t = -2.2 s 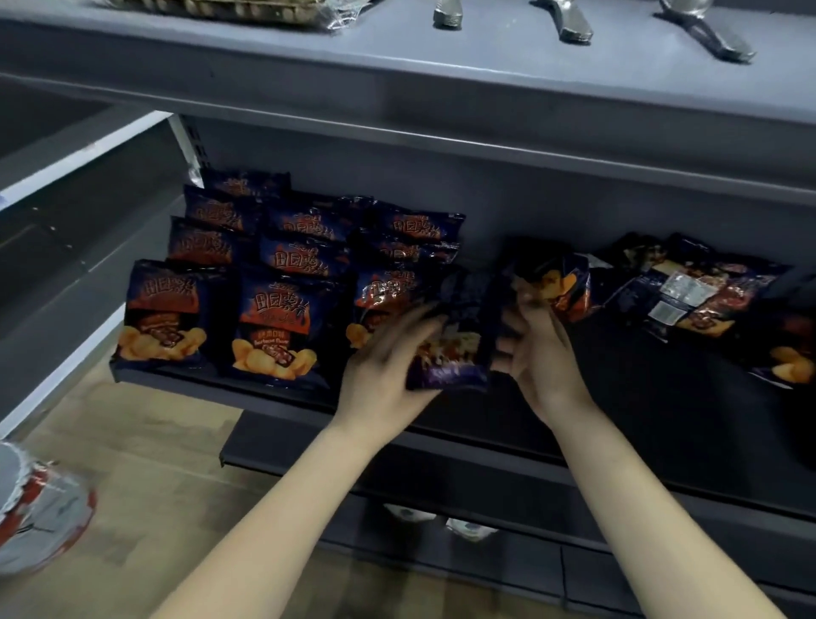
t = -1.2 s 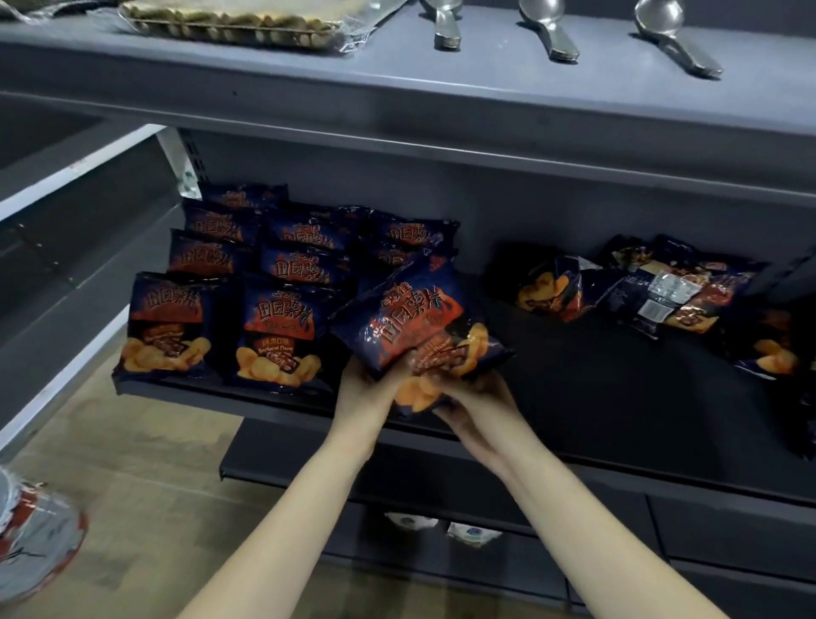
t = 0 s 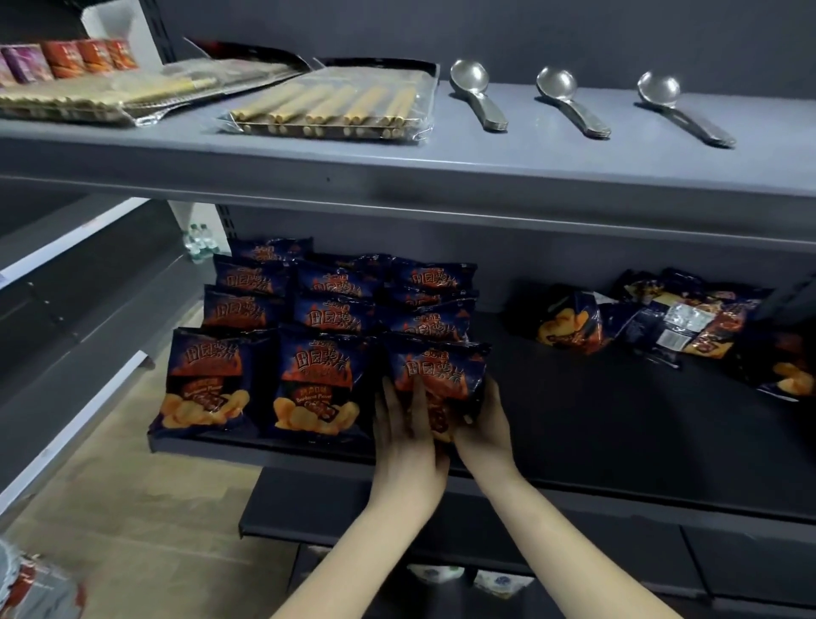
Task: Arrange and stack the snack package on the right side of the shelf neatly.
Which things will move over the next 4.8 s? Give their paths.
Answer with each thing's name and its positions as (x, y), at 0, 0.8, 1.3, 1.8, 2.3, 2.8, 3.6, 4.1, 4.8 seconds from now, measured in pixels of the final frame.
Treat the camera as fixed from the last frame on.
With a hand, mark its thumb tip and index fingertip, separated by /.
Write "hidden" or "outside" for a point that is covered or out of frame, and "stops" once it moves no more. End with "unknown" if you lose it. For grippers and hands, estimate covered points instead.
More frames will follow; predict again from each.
dark blue chip bag: (580, 320) (580, 320) (580, 320) (580, 320) (614, 337) (643, 404) (618, 399) (611, 344) (518, 299)
left hand: (443, 439)/(413, 368) (450, 438)/(415, 365) (487, 462)/(502, 396) (590, 362)/(555, 306) (617, 350)/(589, 323) (665, 383)/(636, 377) (602, 402)/(591, 397) (586, 384)/(568, 365) (568, 409)/(559, 383)
right hand: (442, 409)/(462, 367) (449, 414)/(478, 381) (537, 435)/(546, 404) (681, 413)/(688, 373) (720, 421)/(711, 382) (682, 401)/(629, 367) (702, 417)/(616, 400) (612, 363)/(611, 346) (537, 305)/(549, 295)

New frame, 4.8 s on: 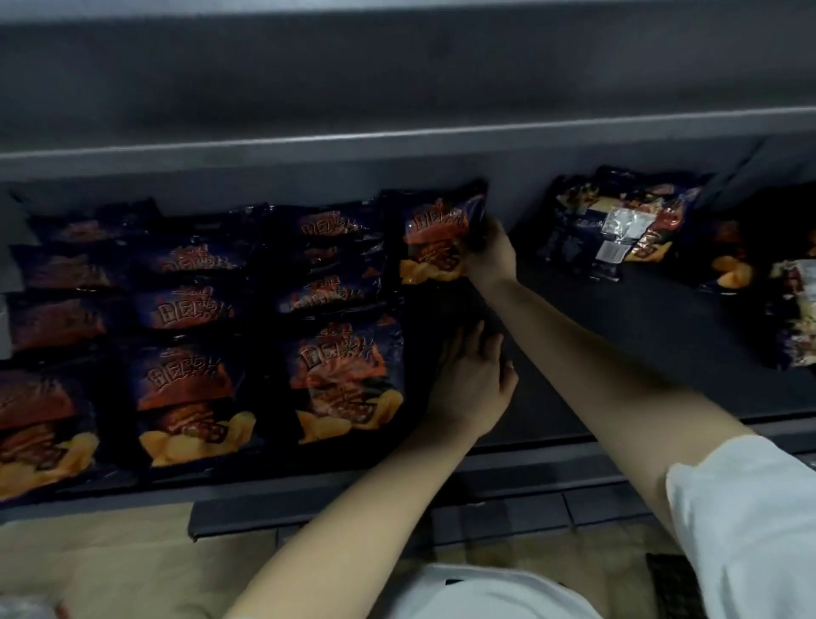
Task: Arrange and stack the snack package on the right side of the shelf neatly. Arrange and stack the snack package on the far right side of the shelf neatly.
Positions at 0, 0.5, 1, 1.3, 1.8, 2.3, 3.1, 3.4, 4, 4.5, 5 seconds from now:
dark blue chip bag: (796, 310) (796, 310) (796, 310) (796, 310) (796, 310) (796, 310) (796, 310) (796, 310) (808, 307) (811, 302) (641, 309)
left hand: (505, 356)/(494, 326) (504, 362)/(491, 329) (500, 364)/(491, 335) (502, 357)/(492, 328) (508, 362)/(498, 331) (499, 364)/(493, 369) (513, 361)/(506, 323) (555, 324)/(550, 293) (799, 299)/(758, 279) outside/(806, 269) (657, 306)/(647, 279)
right hand: (461, 238)/(473, 223) (483, 266)/(507, 246) (525, 293)/(534, 277) (539, 298)/(542, 280) (496, 302)/(494, 277) (444, 306)/(438, 295) (509, 329)/(510, 307) (597, 308)/(603, 283) outside outside (697, 327)/(695, 285)

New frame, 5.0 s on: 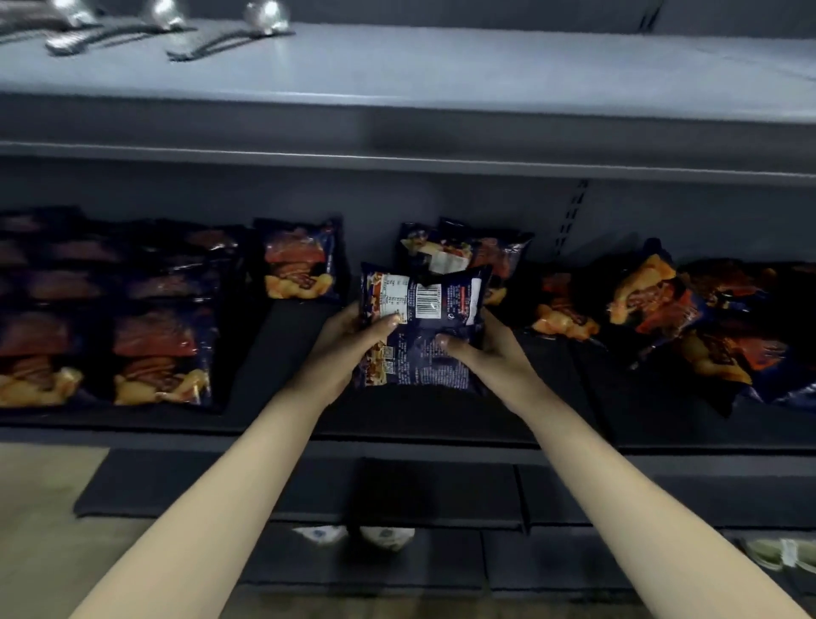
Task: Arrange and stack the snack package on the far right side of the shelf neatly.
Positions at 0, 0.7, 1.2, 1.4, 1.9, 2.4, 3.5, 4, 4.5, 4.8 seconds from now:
dark blue chip bag: (421, 328) (244, 297) (280, 320) (289, 366) (270, 332) (301, 316) (276, 280) stops
left hand: (400, 319)/(401, 298) (244, 317)/(218, 279) (255, 321)/(244, 286) (244, 296)/(214, 226) (287, 327)/(287, 302) (286, 335)/(285, 310) (294, 378)/(309, 352) (337, 373)/(353, 345) (471, 336)/(471, 316) (527, 313)/(507, 320)
right hand: (433, 340)/(438, 307) (359, 280)/(335, 292) (297, 351)/(314, 305) (318, 377)/(317, 320) (312, 270)/(338, 241) (321, 341)/(345, 319) (304, 306)/(336, 274) (394, 362)/(435, 331) (521, 353)/(545, 319) (589, 356)/(600, 327)

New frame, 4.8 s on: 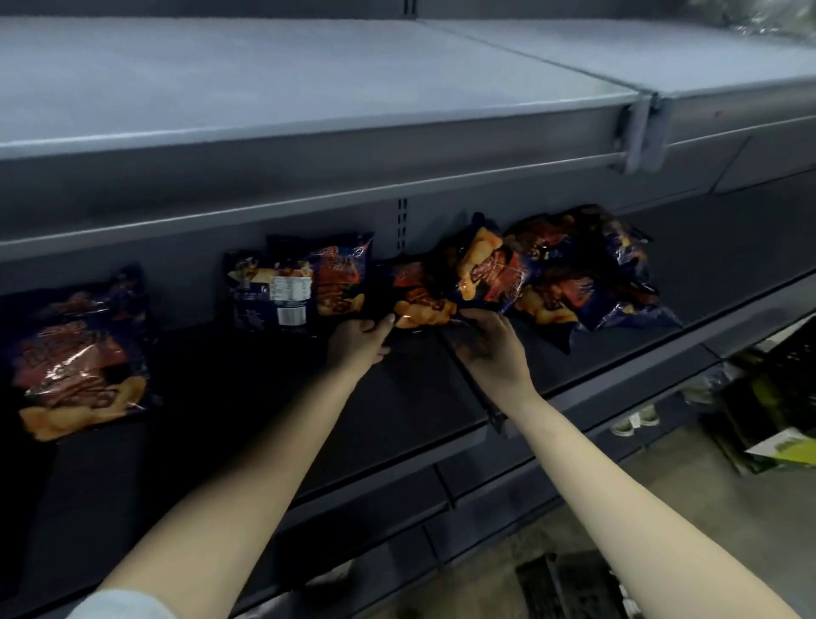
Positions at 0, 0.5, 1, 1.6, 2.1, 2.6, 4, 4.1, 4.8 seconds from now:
dark blue chip bag: (416, 296) (398, 317) (278, 431) (145, 393) (127, 471) (94, 459) (79, 425) (80, 425) (64, 415)
left hand: (392, 315)/(378, 325) (354, 287)/(362, 288) (256, 331)/(281, 333) (129, 412)/(97, 390) (108, 468)/(116, 423) (60, 408)/(13, 335) (166, 522)/(179, 493) (167, 521)/(178, 492) (240, 413)/(248, 386)
right hand: (457, 341)/(459, 310) (479, 300)/(467, 284) (299, 430)/(269, 378) (172, 390)/(163, 372) (100, 365)/(127, 273) (162, 456)/(153, 436) (147, 413)/(163, 426) (146, 415)/(161, 427) (278, 349)/(276, 337)

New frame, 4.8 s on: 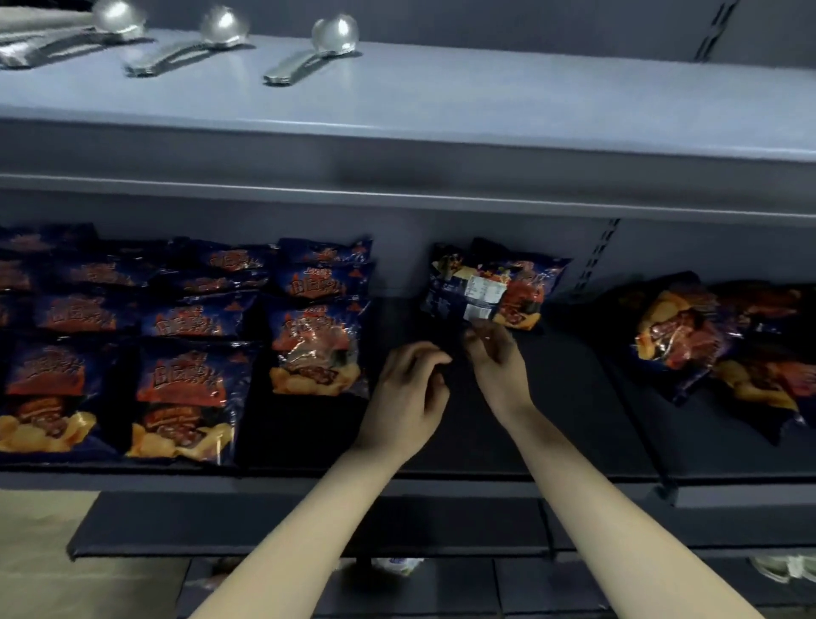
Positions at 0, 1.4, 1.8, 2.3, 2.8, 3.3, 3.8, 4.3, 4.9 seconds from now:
dark blue chip bag: (467, 286) (485, 354) (450, 382) (346, 381) (356, 337) (330, 386) (308, 385) (302, 394) (329, 396)
left hand: (438, 379)/(445, 359) (520, 387)/(486, 348) (453, 382)/(437, 370) (344, 391)/(351, 374) (369, 431)/(370, 415) (288, 412)/(279, 364) (263, 388)/(251, 339) (271, 393)/(269, 355) (337, 376)/(332, 327)
right hand: (467, 336)/(466, 326) (566, 329)/(536, 354) (507, 396)/(471, 373) (407, 381)/(392, 350) (365, 351)/(379, 317) (340, 390)/(374, 328) (344, 381)/(386, 321) (338, 392)/(378, 336) (407, 367)/(433, 320)

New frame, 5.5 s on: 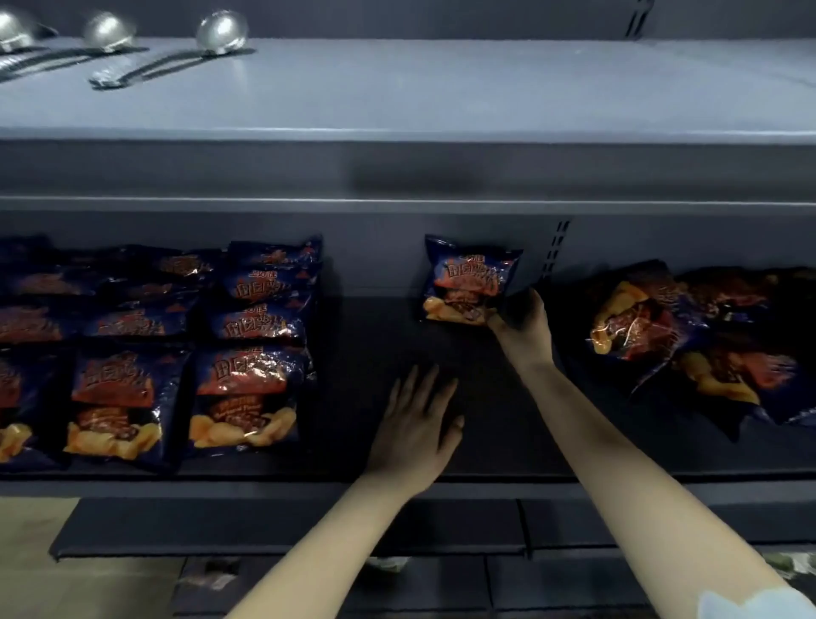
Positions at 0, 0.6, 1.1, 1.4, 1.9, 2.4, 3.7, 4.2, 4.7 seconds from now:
dark blue chip bag: (467, 283) (470, 294) (506, 339) (514, 376) (452, 397) (405, 296) (367, 282) stops
left hand: (459, 414)/(454, 372) (460, 412)/(448, 375) (450, 389)/(426, 349) (500, 361)/(492, 345) (436, 381)/(425, 369) (413, 408)/(410, 384) (415, 399)/(416, 391) (515, 377)/(512, 367) (630, 378)/(615, 329)
right hand: (486, 313)/(517, 287) (476, 320)/(490, 307) (520, 359)/(528, 326) (530, 401)/(526, 357) (467, 438)/(467, 382) (417, 329)/(429, 292) (444, 314)/(464, 300) (565, 333)/(579, 312) (679, 361)/(700, 329)

